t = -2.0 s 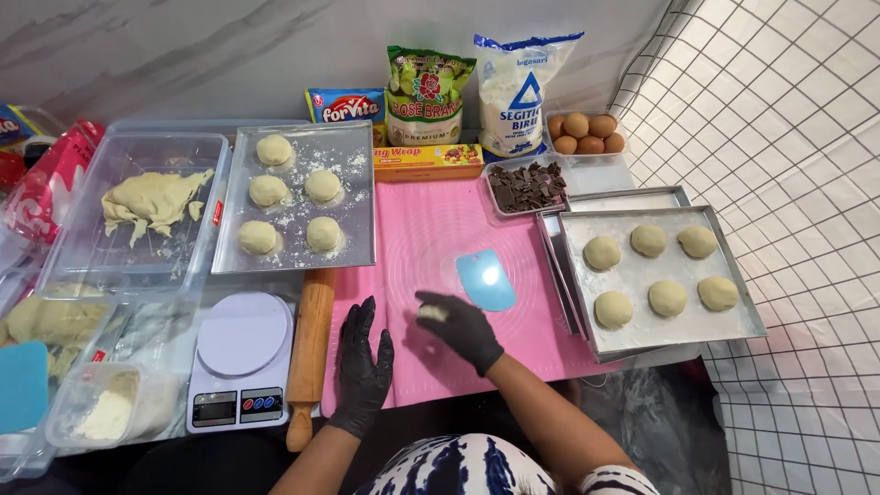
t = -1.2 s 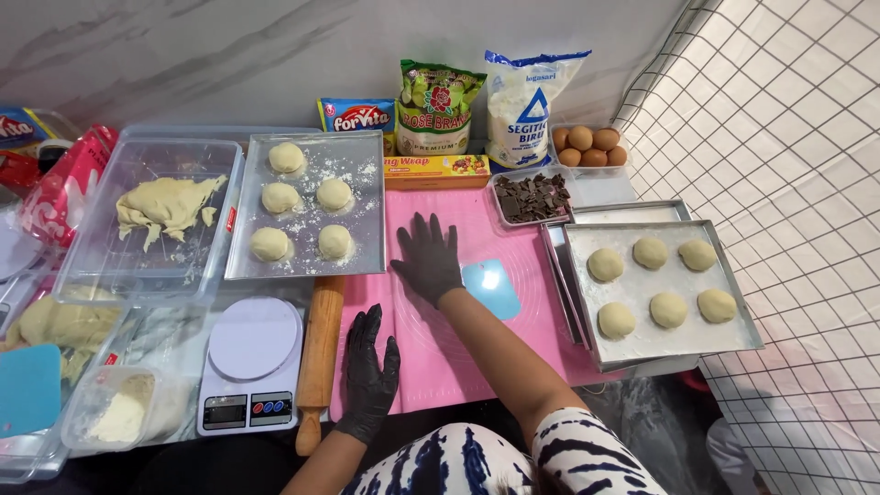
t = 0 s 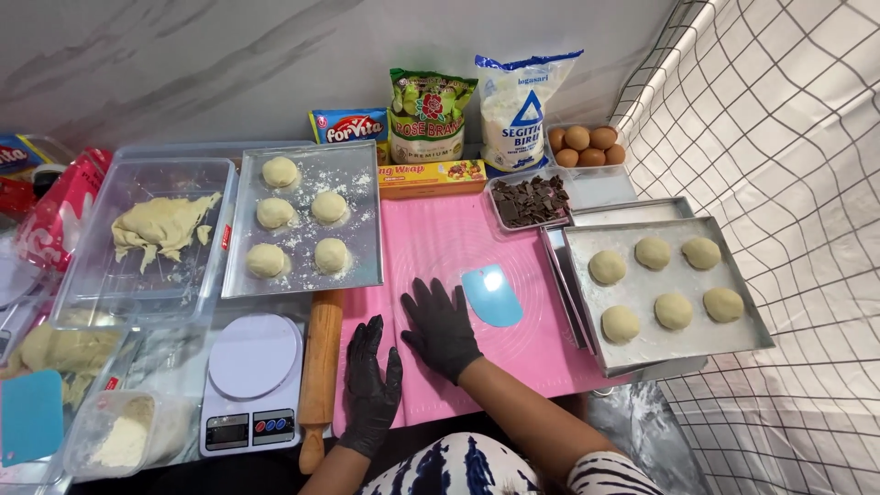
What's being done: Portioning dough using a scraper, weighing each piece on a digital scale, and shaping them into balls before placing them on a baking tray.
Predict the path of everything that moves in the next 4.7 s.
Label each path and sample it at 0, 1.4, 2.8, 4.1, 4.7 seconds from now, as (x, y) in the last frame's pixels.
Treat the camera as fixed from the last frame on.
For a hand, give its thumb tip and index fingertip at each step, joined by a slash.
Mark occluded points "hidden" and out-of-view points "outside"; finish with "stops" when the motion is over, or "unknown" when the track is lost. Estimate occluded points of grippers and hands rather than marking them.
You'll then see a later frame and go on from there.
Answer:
right hand: (407, 335)/(406, 299) (406, 252)/(421, 217) (411, 319)/(422, 288) (398, 272)/(414, 243) (428, 280)/(432, 281)

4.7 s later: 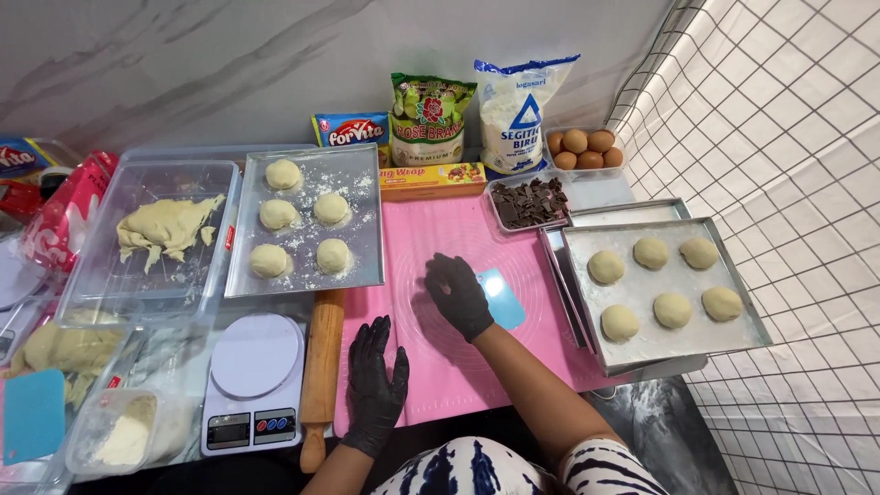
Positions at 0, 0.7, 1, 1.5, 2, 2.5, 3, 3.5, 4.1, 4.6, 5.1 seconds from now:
left hand: (400, 355)/(386, 324) (399, 354)/(385, 323) (400, 354)/(386, 322) (400, 356)/(386, 325) (399, 356)/(385, 326) (400, 354)/(387, 324) (400, 354)/(388, 323) (403, 354)/(389, 325) (405, 358)/(394, 329) (407, 359)/(399, 331) (408, 362)/(402, 335)
right hand: (429, 281)/(433, 282) (405, 279)/(419, 250) (437, 311)/(433, 286) (427, 314)/(425, 294) (410, 295)/(422, 259) (431, 321)/(435, 286) (445, 328)/(439, 318) (438, 335)/(445, 325) (454, 325)/(444, 320) stops

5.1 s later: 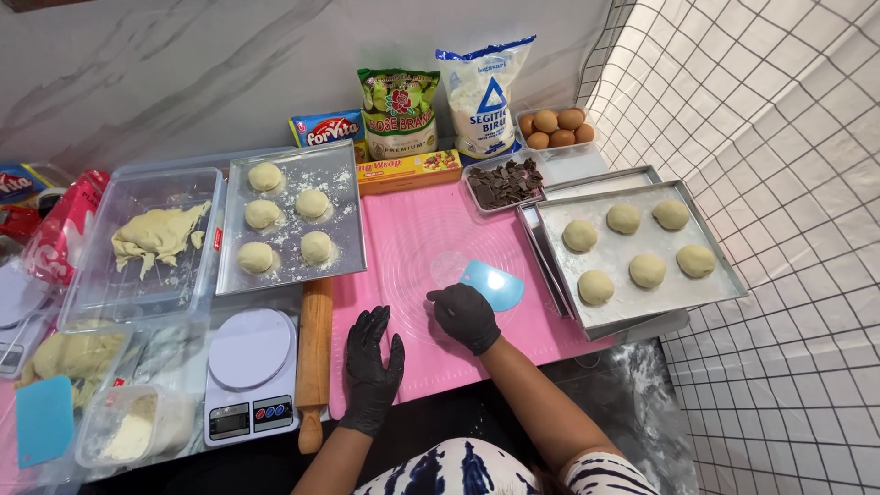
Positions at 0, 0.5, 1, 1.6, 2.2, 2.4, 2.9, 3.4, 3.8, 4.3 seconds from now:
right hand: (440, 301)/(431, 298) (439, 301)/(430, 298) (440, 301)/(429, 297) (440, 299)/(430, 296) (440, 299)/(430, 295) (440, 300)/(431, 296) (441, 298)/(432, 293) (428, 303)/(431, 296) (430, 309)/(435, 286) (445, 321)/(438, 312)

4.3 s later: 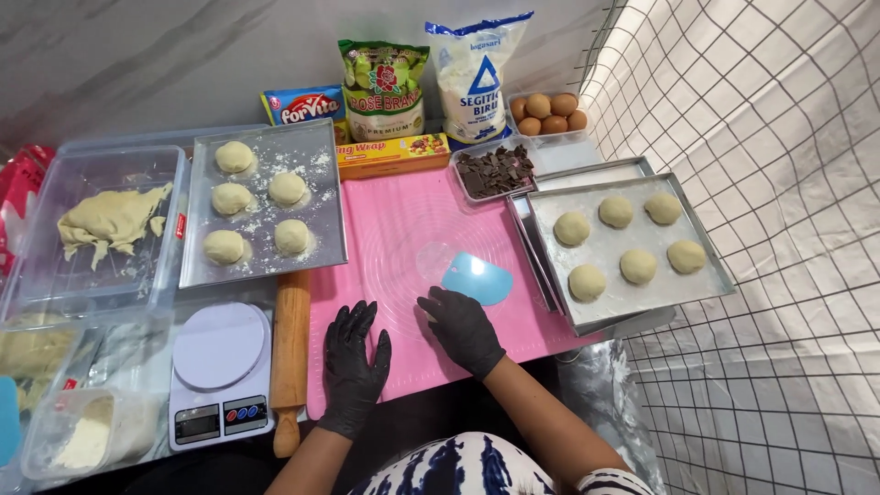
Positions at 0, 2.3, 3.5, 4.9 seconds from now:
left hand: (382, 335)/(372, 306) (344, 327)/(372, 299) (418, 365)/(385, 314) (421, 370)/(379, 318)
right hand: (430, 316)/(423, 307) (365, 359)/(351, 337) (393, 291)/(413, 251) (404, 293)/(413, 256)

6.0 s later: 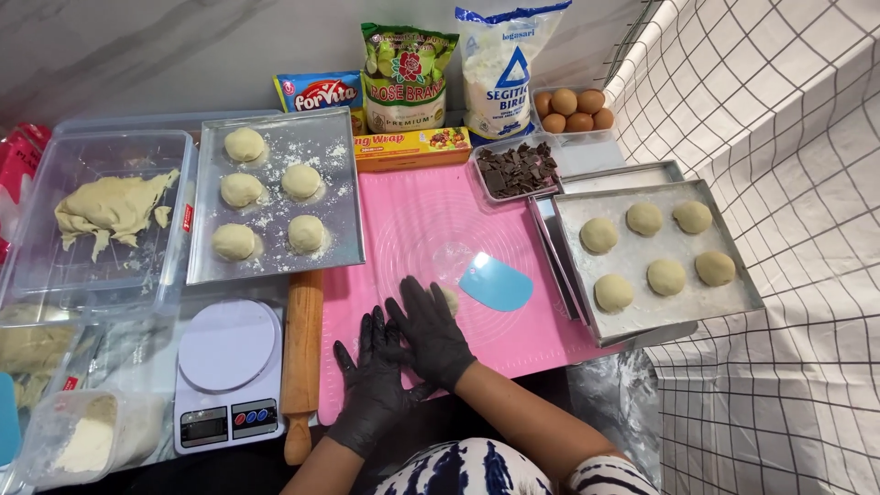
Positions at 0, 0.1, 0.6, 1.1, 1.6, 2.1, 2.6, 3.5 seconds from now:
small piece of dough: (444, 300) (441, 300) hidden hidden hidden hidden (445, 321) (443, 317)
right hand: (389, 342)/(389, 302) (403, 357)/(402, 325) (389, 299)/(404, 256) (431, 350)/(437, 302) (381, 349)/(383, 302) (398, 298)/(415, 262) (454, 325)/(441, 304) (426, 293)/(436, 259)

